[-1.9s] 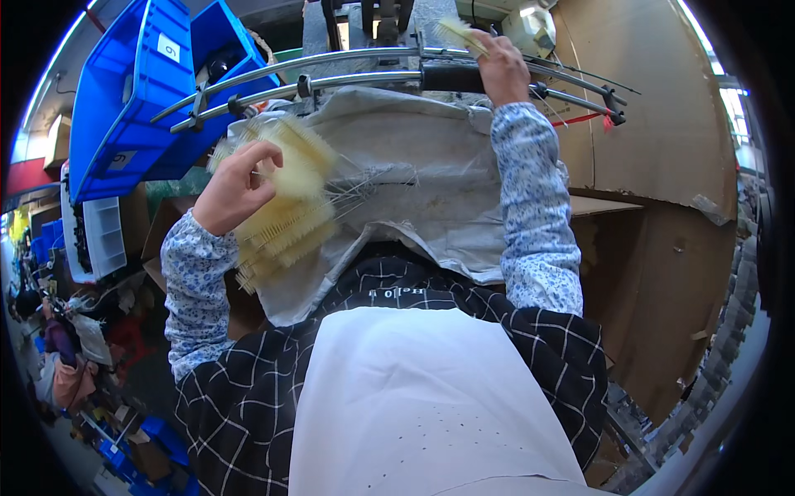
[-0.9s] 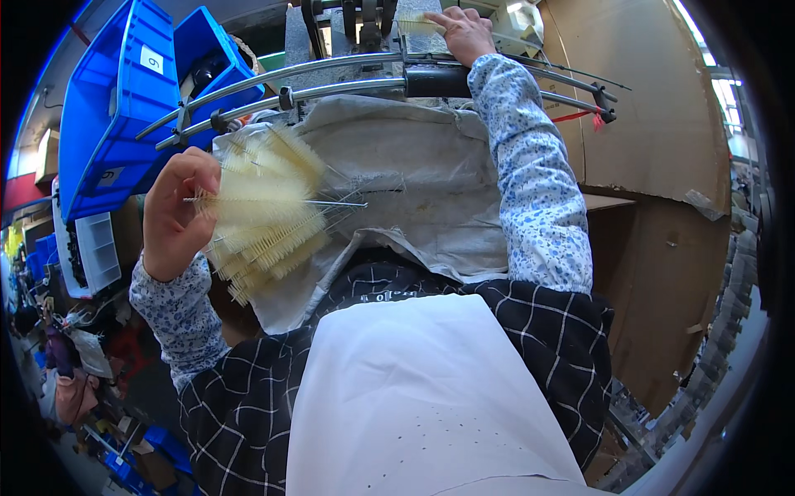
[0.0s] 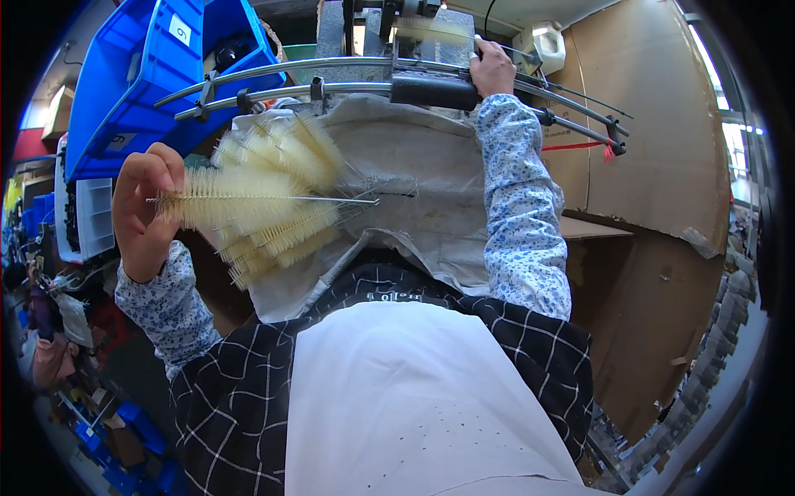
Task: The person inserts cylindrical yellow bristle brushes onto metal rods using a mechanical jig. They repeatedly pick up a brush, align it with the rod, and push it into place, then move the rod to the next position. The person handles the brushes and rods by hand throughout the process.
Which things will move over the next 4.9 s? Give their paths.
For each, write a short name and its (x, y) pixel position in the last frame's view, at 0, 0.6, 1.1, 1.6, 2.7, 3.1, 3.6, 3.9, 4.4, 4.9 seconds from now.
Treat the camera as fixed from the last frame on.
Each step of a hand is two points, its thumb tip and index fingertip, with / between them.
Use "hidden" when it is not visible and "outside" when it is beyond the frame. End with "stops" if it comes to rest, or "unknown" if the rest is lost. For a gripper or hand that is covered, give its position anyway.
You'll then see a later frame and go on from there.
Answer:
yellow bristle brush: (435, 31) (400, 26) (469, 38) hidden (411, 219) stops
yellow bristle brush: (236, 198) (279, 185) (308, 159) (354, 169) (448, 42) (448, 31) (445, 32) (397, 25) (429, 29) (491, 70)
yellow bristle brush: hidden hidden hidden hidden (270, 219) (298, 206) (253, 197) (236, 202) (260, 191) (301, 182)
sliding jig carriage with black grip: (432, 91) (395, 87) (467, 94) (462, 98) (462, 98) (462, 98) (447, 94) (393, 89) (430, 90) (462, 96)
left hand: (178, 211)/(163, 186) (229, 196)/(232, 161) (249, 156)/(262, 116) (339, 186)/(345, 149) (241, 250)/(233, 221) (261, 235)/(257, 199) (201, 227)/(193, 187) (187, 232)/(182, 191) (207, 223)/(203, 194) (248, 188)/(253, 160)
right hand: (475, 55)/(477, 38) (447, 50)/(447, 40) (517, 52)/(514, 49) (396, 189)/(379, 169) (465, 51)/(461, 38) (464, 44)/(461, 24) (484, 57)/(490, 40) (440, 48)/(443, 34) (472, 53)/(474, 39) (540, 88)/(531, 81)

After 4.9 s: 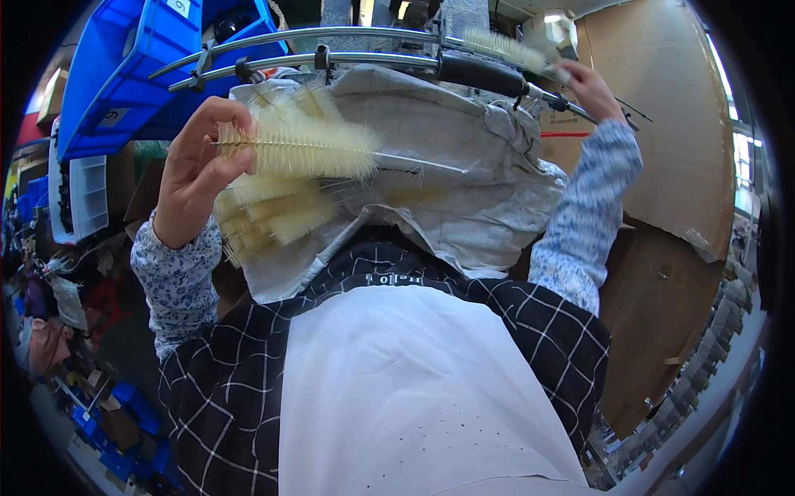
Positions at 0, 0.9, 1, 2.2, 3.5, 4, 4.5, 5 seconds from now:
yellow bristle brush: (504, 50) (419, 188) (419, 188) (419, 188) hidden hidden hidden hidden
yellow bristle brush: (304, 146) (464, 14) (463, 14) outside (413, 191) stops
yellow bristle brush: hidden hidden hidden (211, 160) (416, 110) (464, 16) (458, 9) (472, 11)
sliding jig carriage with black grip: (481, 73) (481, 73) (481, 73) (408, 61) (474, 70) stops
left hand: (245, 154)/(252, 124) (278, 154)/(287, 127) (280, 154)/(288, 129) (165, 160)/(157, 128) (372, 117)/(377, 93) (259, 178)/(260, 147) (214, 158)/(216, 123) (203, 151)/(202, 112)
right hand: (554, 71)/(545, 63) (482, 28)/(469, 11) (481, 28)/(469, 11) (461, 25)/(462, 14) (449, 130)/(428, 106) (485, 28)/(480, 15) (479, 23)/(470, 6) (510, 37)/(518, 22)

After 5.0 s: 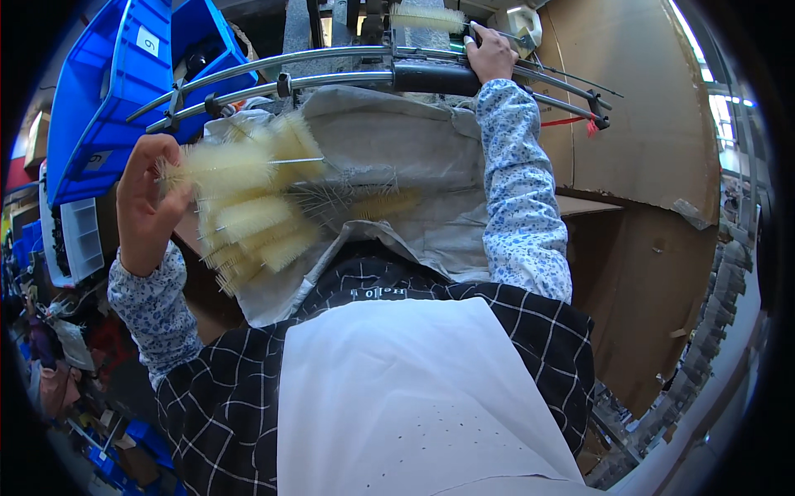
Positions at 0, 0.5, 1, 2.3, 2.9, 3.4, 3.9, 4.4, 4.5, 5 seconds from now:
yellow bristle brush: (429, 19) (352, 15) (425, 18) (392, 198) stops
yellow bristle brush: (220, 167) (219, 163) (207, 163) (425, 24) (420, 20) (435, 20) (362, 16) (411, 16) (431, 19) (443, 140)
yellow bristle brush: hidden hidden hidden (258, 209) (225, 199) (230, 190) (220, 189) (224, 187) (224, 189) (323, 152)
sliding jig carriage with black grip: (435, 79) (349, 79) (432, 77) (436, 80) (436, 80) (442, 80) (363, 78) (415, 77) (438, 79) (439, 80)
left hand: (181, 190)/(176, 153) (179, 190)/(172, 149) (160, 189)/(151, 152) (236, 232)/(240, 207) (179, 224)/(178, 198) (182, 220)/(181, 191) (170, 225)/(169, 193) (176, 221)/(176, 188) (178, 214)/(177, 183) (275, 167)/(283, 133)
right hand: (469, 40)/(475, 23) (399, 31)/(400, 19) (467, 37)/(467, 25) (451, 37)/(444, 23) (444, 30)/(434, 16) (475, 42)/(481, 25) (409, 34)/(411, 22) (457, 37)/(457, 24) (475, 36)/(473, 24) (507, 129)/(494, 109)

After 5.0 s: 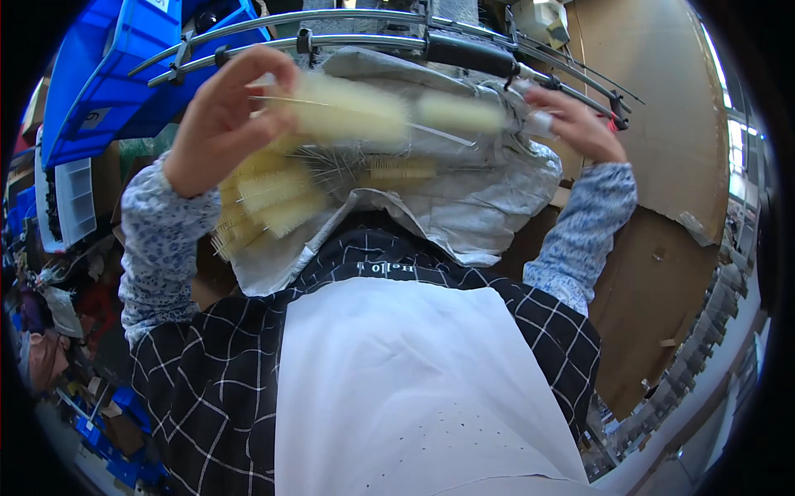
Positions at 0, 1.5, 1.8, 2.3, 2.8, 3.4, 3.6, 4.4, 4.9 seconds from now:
yellow bristle brush: (461, 114) (405, 170) (405, 170) (405, 170) (405, 170) (405, 170) (405, 170) hidden hidden
yellow bristle brush: (342, 109) outside outside outside outside outside (471, 85) (412, 168) (412, 168)
yellow bristle brush: hidden (224, 177) (260, 154) (221, 148) (225, 145) (266, 129) (318, 124) outside outside
sliding jig carriage with black grip: (470, 55) (470, 55) (470, 55) (445, 48) (365, 43) (464, 53) stops
left hand: (286, 120)/(299, 84) (193, 193)/(170, 147) (216, 176)/(192, 127) (180, 170)/(161, 122) (181, 175)/(165, 136) (220, 147)/(226, 104) (276, 133)/(289, 92) (269, 231)/(274, 197) (251, 211)/(258, 180)
right hand: (530, 112)/(518, 89) (478, 12)/outside (475, 4)/outside (487, 17)/(492, 1) (425, 1)/outside (527, 17)/(522, 9) (545, 97)/(536, 77) (476, 11)/outside (463, 6)/outside

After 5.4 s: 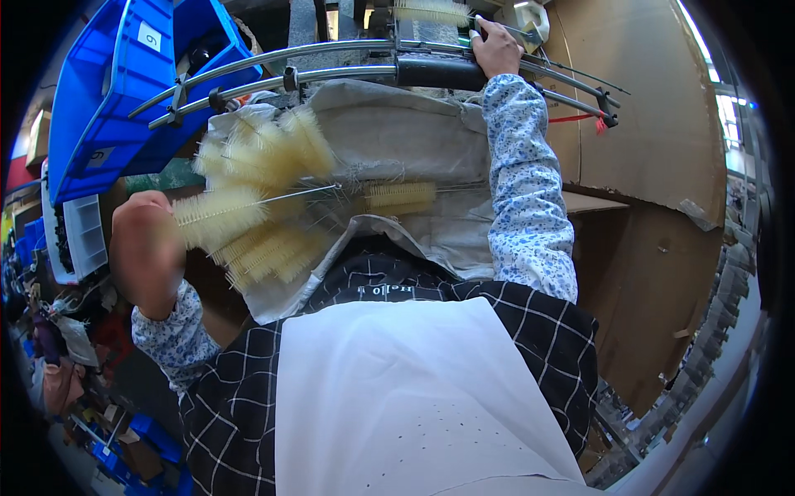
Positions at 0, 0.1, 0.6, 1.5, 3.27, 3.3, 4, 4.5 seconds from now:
yellow bristle brush: (431, 11) (422, 10) (346, 9) (434, 118) (394, 191) stops
yellow bristle brush: (216, 215) (219, 215) (232, 202) (335, 169) (419, 9) (414, 9) (406, 9) (469, 19)
yellow bristle brush: hidden hidden hidden hidden (217, 237) (217, 240) (220, 226) (273, 183)
sliding jig carriage with black grip: (439, 72) (427, 72) (342, 74) (448, 75) (423, 71) (417, 71) (409, 70) (443, 73)
left hand: (171, 242)/(154, 204) (172, 241)/(153, 203) (180, 228)/(164, 188) (290, 172)/(296, 132) (191, 262)/(175, 216) (191, 265)/(174, 218) (195, 259)/(180, 223) (242, 198)/(237, 170)
right hand: (472, 31)/(480, 16) (462, 30)/(469, 14) (395, 24)/(400, 10) (508, 111)/(498, 86) (464, 33)/(469, 15) (459, 32)/(463, 15) (457, 30)/(454, 17) (518, 42)/(509, 33)

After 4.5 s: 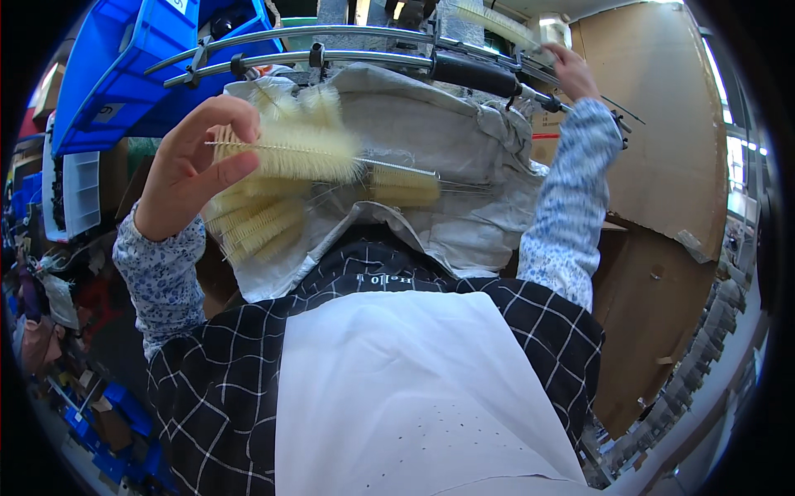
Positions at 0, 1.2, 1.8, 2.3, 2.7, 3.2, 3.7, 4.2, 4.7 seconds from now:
yellow bristle brush: (499, 25) (406, 166) (406, 166) (406, 166) (406, 166) (406, 166) (406, 166) hidden hidden
yellow bristle brush: (292, 150) (464, 17) (460, 16) (471, 14) (445, 6) outside (471, 13) (414, 170) (414, 170)
yellow bristle brush: hidden (309, 120) (276, 128) (278, 124) (259, 124) (270, 124) (306, 103) (410, 96) (460, 17)
sliding jig carriage with black grip: (473, 74) (473, 74) (473, 74) (469, 73) (438, 66) (379, 60) (471, 72) stops
left hand: (256, 161)/(256, 131) (289, 121)/(301, 95) (253, 139)/(260, 109) (250, 139)/(258, 105) (231, 139)/(236, 102) (240, 135)/(246, 100) (274, 101)/(278, 60) (397, 101)/(391, 69) (283, 139)/(296, 110)
right hand: (544, 54)/(536, 45) (480, 30)/(475, 16) (479, 29)/(473, 14) (509, 42)/(520, 27) (485, 34)/(488, 20) (439, 22)/(441, 11) (528, 33)/(527, 27) (441, 124)/(427, 106) (482, 33)/(477, 17)

